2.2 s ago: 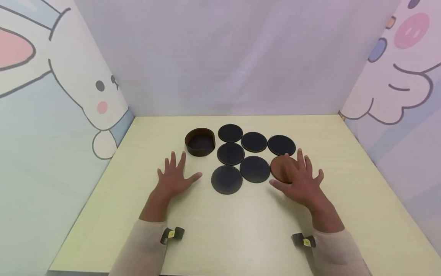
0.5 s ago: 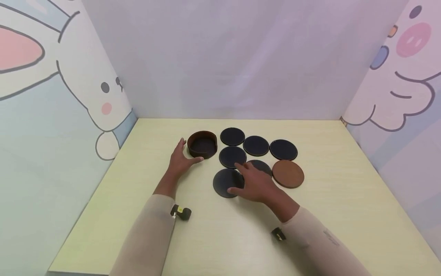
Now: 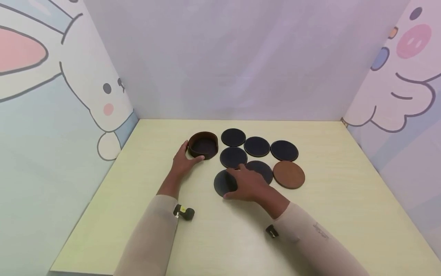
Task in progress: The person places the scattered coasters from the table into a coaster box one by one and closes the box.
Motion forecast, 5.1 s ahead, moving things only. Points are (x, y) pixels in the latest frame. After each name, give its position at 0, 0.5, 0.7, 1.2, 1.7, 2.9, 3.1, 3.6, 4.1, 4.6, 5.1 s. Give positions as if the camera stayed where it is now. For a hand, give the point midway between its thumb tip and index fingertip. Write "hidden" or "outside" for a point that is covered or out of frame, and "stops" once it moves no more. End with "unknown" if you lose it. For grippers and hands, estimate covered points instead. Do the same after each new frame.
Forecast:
round black coaster: (228, 184) (228, 184) (228, 184) (227, 185) (228, 185) (226, 185) (225, 182) (222, 169) (219, 156) (214, 144) (209, 141)
right hand: (224, 185) (224, 188) (223, 189) (224, 191) (223, 191) (221, 190) (221, 186) (219, 171) (215, 157) (211, 145) (207, 141)

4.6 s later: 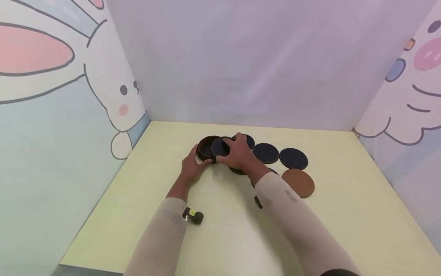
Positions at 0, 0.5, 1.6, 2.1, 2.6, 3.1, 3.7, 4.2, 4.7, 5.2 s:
round black coaster: (223, 148) (219, 144) (212, 147) (212, 148) (212, 152) stops
right hand: (220, 148) (216, 144) (211, 145) (212, 144) (220, 141) (227, 146) (233, 160) (233, 164) stops

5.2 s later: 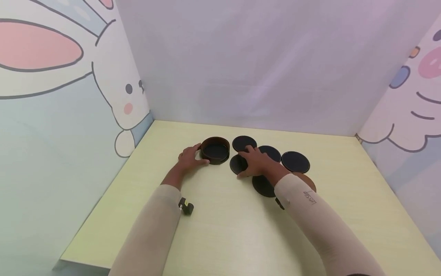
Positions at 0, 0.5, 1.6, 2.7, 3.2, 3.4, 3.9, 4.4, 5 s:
round black coaster: (243, 165) (242, 165) (241, 165) (238, 148) (228, 146) (223, 146) (218, 147) (214, 148) (214, 150)
right hand: (238, 165) (237, 166) (236, 167) (235, 149) (224, 146) (219, 145) (214, 146) (209, 146) (216, 141)

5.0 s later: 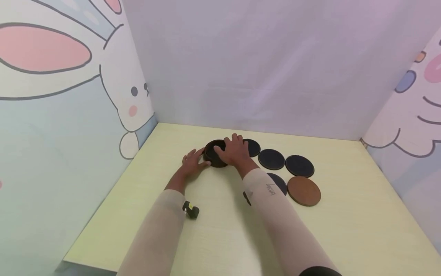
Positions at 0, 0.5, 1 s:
right hand: (220, 143) (238, 139) (244, 144)

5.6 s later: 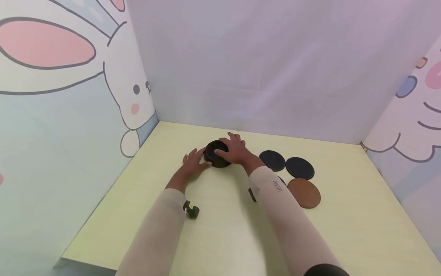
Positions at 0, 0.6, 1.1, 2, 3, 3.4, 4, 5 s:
round black coaster: (271, 160) (271, 160) (271, 160) (271, 161) (270, 161) (269, 158) (263, 151) (244, 147)
right hand: (217, 146) (238, 144) (255, 145) (267, 157) (265, 158) (265, 156) (260, 150) (240, 147)

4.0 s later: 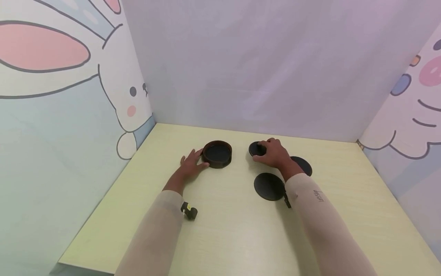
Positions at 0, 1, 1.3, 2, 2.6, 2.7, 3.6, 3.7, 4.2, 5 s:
round black coaster: (260, 151) (241, 147) (234, 147) (218, 149) stops
right hand: (258, 150) (238, 147) (230, 148) (214, 149) (210, 150) (210, 150) (225, 145) (227, 146) (236, 154) (251, 172)

